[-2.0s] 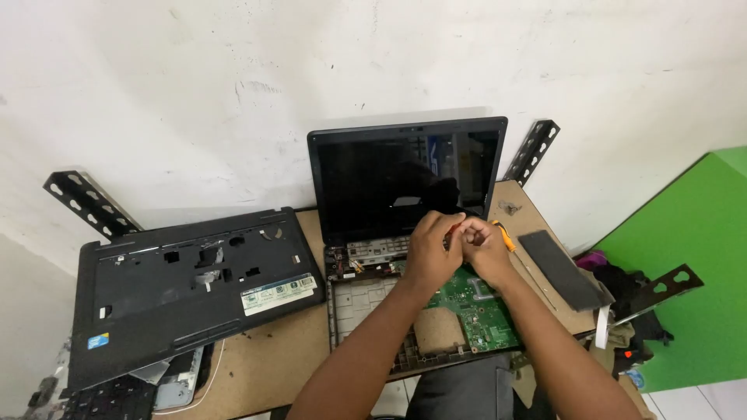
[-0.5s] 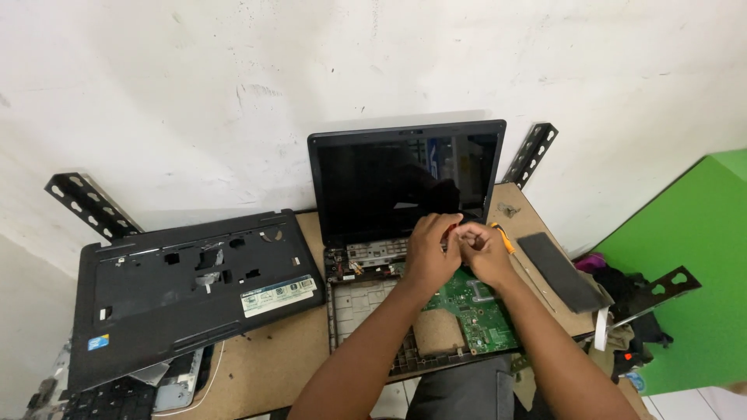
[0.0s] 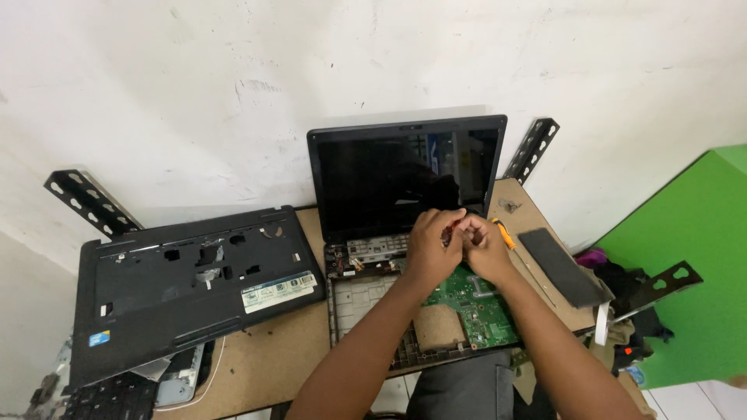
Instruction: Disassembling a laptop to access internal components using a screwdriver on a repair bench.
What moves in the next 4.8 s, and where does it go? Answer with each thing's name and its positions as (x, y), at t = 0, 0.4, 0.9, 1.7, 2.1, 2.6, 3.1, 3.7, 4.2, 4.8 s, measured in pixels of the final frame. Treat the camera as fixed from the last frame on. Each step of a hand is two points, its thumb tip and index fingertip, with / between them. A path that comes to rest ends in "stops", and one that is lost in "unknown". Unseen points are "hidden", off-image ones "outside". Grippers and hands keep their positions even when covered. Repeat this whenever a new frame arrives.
right hand: (458, 234)/(452, 231) (454, 234)/(453, 233) (456, 238)/(460, 240) (450, 241)/(451, 242) (454, 240)/(455, 240) (452, 240)/(456, 241) (453, 241)/(458, 240) (450, 239)/(456, 238) (453, 239)/(455, 240) (442, 239)/(454, 239)

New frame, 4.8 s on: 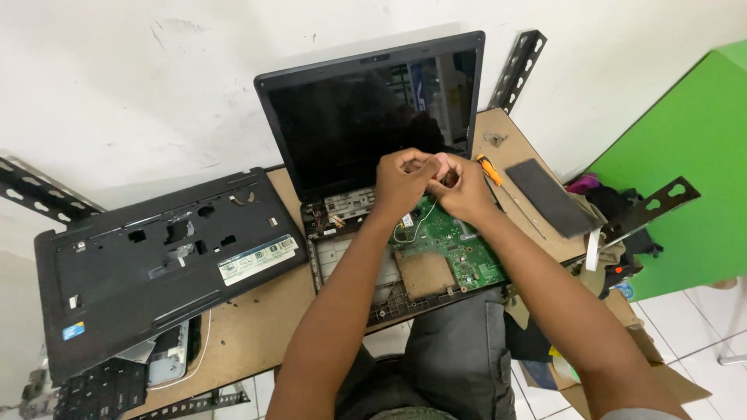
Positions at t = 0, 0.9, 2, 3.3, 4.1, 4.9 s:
red-handled screwdriver: (437, 161) (437, 160) (571, 141) (539, 186) (554, 178) (418, 206)
left hand: (437, 159)/(438, 156) (442, 160)/(440, 152) (351, 199)/(352, 195) (332, 201)/(337, 199) (337, 199)/(340, 193) (391, 237)/(394, 227)
right hand: (421, 181)/(433, 179) (428, 180)/(437, 179) (564, 141)/(563, 142) (527, 187)/(533, 185) (545, 172)/(549, 173) (400, 208)/(411, 201)

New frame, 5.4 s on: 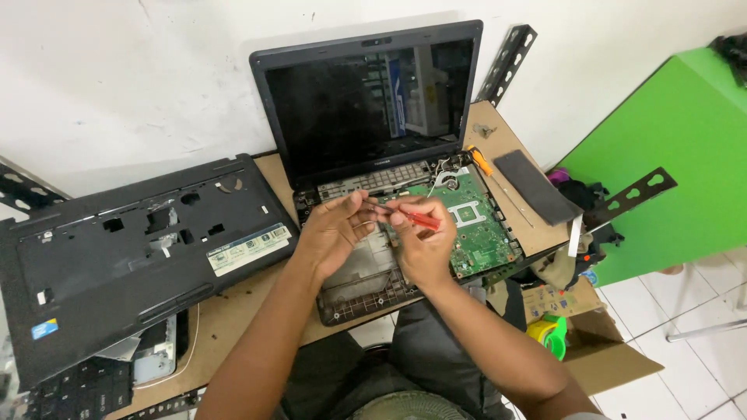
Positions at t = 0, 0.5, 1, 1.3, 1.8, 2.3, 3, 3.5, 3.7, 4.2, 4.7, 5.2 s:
red-handled screwdriver: (410, 216) (401, 229) (397, 235) (396, 237) (418, 234) (519, 213) (512, 218) (514, 221) (515, 221) (520, 220) (517, 215) (517, 215)
black laptop palm rest cover: (152, 257) (152, 257) (152, 257) (152, 257) (152, 257) (152, 257) (152, 257) (160, 254) (158, 252) (124, 244) (128, 243) (139, 241)
left hand: (359, 194)/(369, 193) (354, 195)/(365, 195) (352, 202)/(360, 201) (350, 200)/(358, 201) (360, 198)/(373, 179) (358, 192)/(366, 188) (346, 227)/(347, 216) (212, 297)/(207, 264) (207, 299)/(203, 268) (143, 276)/(152, 254) (153, 273)/(146, 262) (165, 276)/(153, 268)
right hand: (395, 211)/(405, 211) (388, 222)/(398, 224) (379, 228)/(388, 231) (381, 228)/(390, 229) (398, 224)/(408, 224) (505, 209)/(514, 202) (503, 213)/(510, 212) (504, 214)/(510, 213) (505, 213)/(510, 214) (507, 211)/(515, 213) (510, 208)/(507, 212) (514, 208)/(510, 213)

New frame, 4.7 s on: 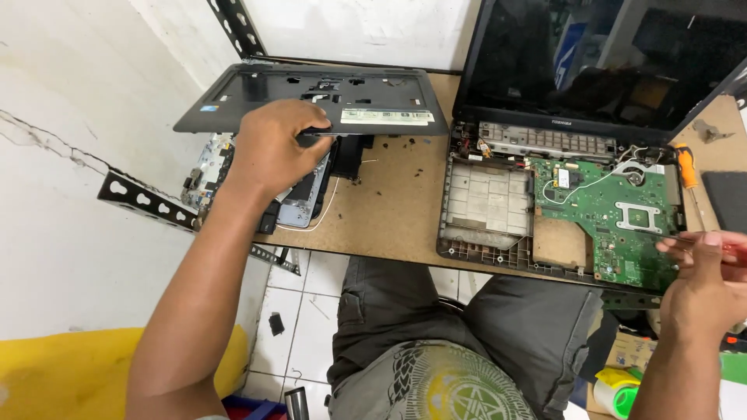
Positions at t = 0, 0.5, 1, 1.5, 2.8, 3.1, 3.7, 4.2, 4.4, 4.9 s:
red-handled screwdriver: (719, 245) (713, 245) (708, 247) (716, 249) (720, 248) (720, 249) (727, 249) outside outside outside
black laptop palm rest cover: (317, 100) (323, 103) (325, 115) (327, 116) (333, 115) (330, 116) stops
open laptop with exposed motherboard: (559, 134) (559, 134) (559, 134) (559, 134) (559, 134) (559, 134) (559, 134) (560, 134) (559, 134) (574, 126)
left hand: (329, 135)/(328, 122) (334, 143)/(328, 132) (339, 176)/(333, 151) (297, 234)/(301, 165) (360, 193)/(372, 160) (381, 183)/(398, 150) (454, 274)/(463, 219) (466, 259)/(468, 237) (478, 257)/(475, 232) (504, 252)/(512, 226)
right hand: (714, 233)/(706, 236) (714, 236)/(703, 239) (707, 239)/(686, 240) (707, 236)/(698, 239) (705, 231)/(712, 237) (707, 231)/(713, 237) (716, 232)/(721, 238) outside outside outside

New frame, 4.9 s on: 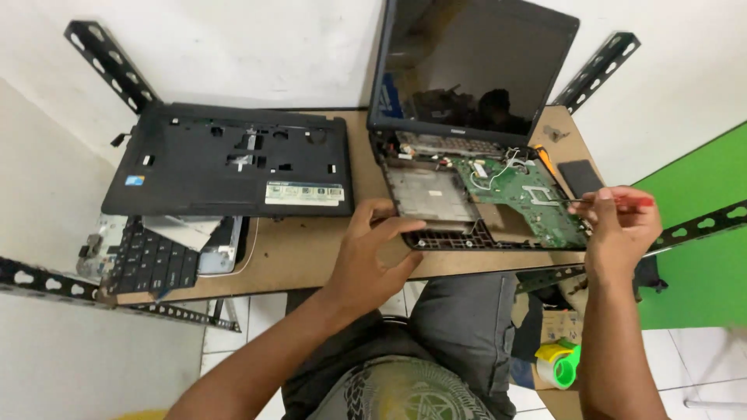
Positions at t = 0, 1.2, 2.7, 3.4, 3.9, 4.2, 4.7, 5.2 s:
red-handled screwdriver: (617, 201) (625, 206) (580, 219) stops
black laptop palm rest cover: (236, 160) (236, 160) (246, 162) (210, 119) (216, 118) (227, 134) (249, 160) (244, 160)
open laptop with exposed motherboard: (458, 140) (495, 127) (449, 148) stops
left hand: (422, 251)/(422, 226) (514, 224)/(521, 180) (299, 210)/(313, 177) (264, 130)/(292, 118) (275, 123)/(288, 113) (275, 151)/(294, 142) (289, 211)/(303, 193) (372, 221)/(387, 211)
right hand: (603, 188)/(608, 191) (612, 196)/(619, 196) (567, 209)/(569, 211) (566, 210)/(570, 211) (568, 209)/(570, 214) (569, 210)/(563, 213) (567, 208)/(565, 212) (566, 205)/(571, 208)

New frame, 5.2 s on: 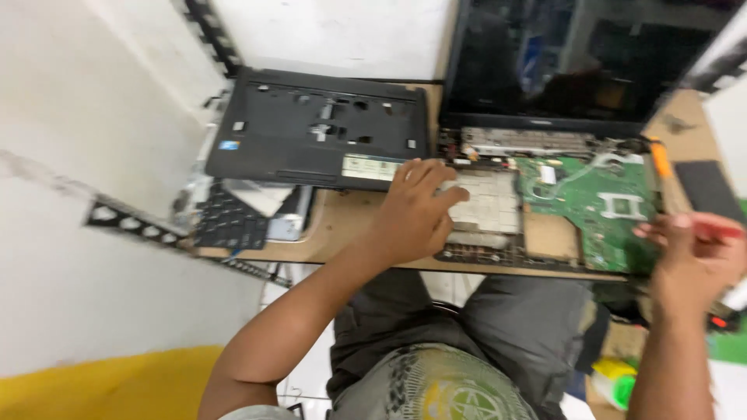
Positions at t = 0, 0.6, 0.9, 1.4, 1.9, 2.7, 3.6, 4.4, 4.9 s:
red-handled screwdriver: (697, 229) (695, 215) (724, 204) (720, 184) outside (723, 187) (664, 212) (661, 212) (666, 200)
left hand: (445, 207)/(463, 199) (600, 204)/(606, 198) (624, 181)/(630, 175) (615, 187)/(622, 187) (603, 185)/(628, 177) (609, 191)/(621, 194) (611, 169)/(633, 171) (615, 177)/(632, 183) (677, 205)/(691, 187)
right hand: (684, 214)/(690, 218) (691, 205)/(687, 206) (715, 191)/(711, 190) (710, 173)/(710, 173) (736, 209)/(738, 203) (710, 177)/(713, 172) (650, 205)/(652, 200) (641, 206)/(648, 200) (643, 197)/(639, 198)

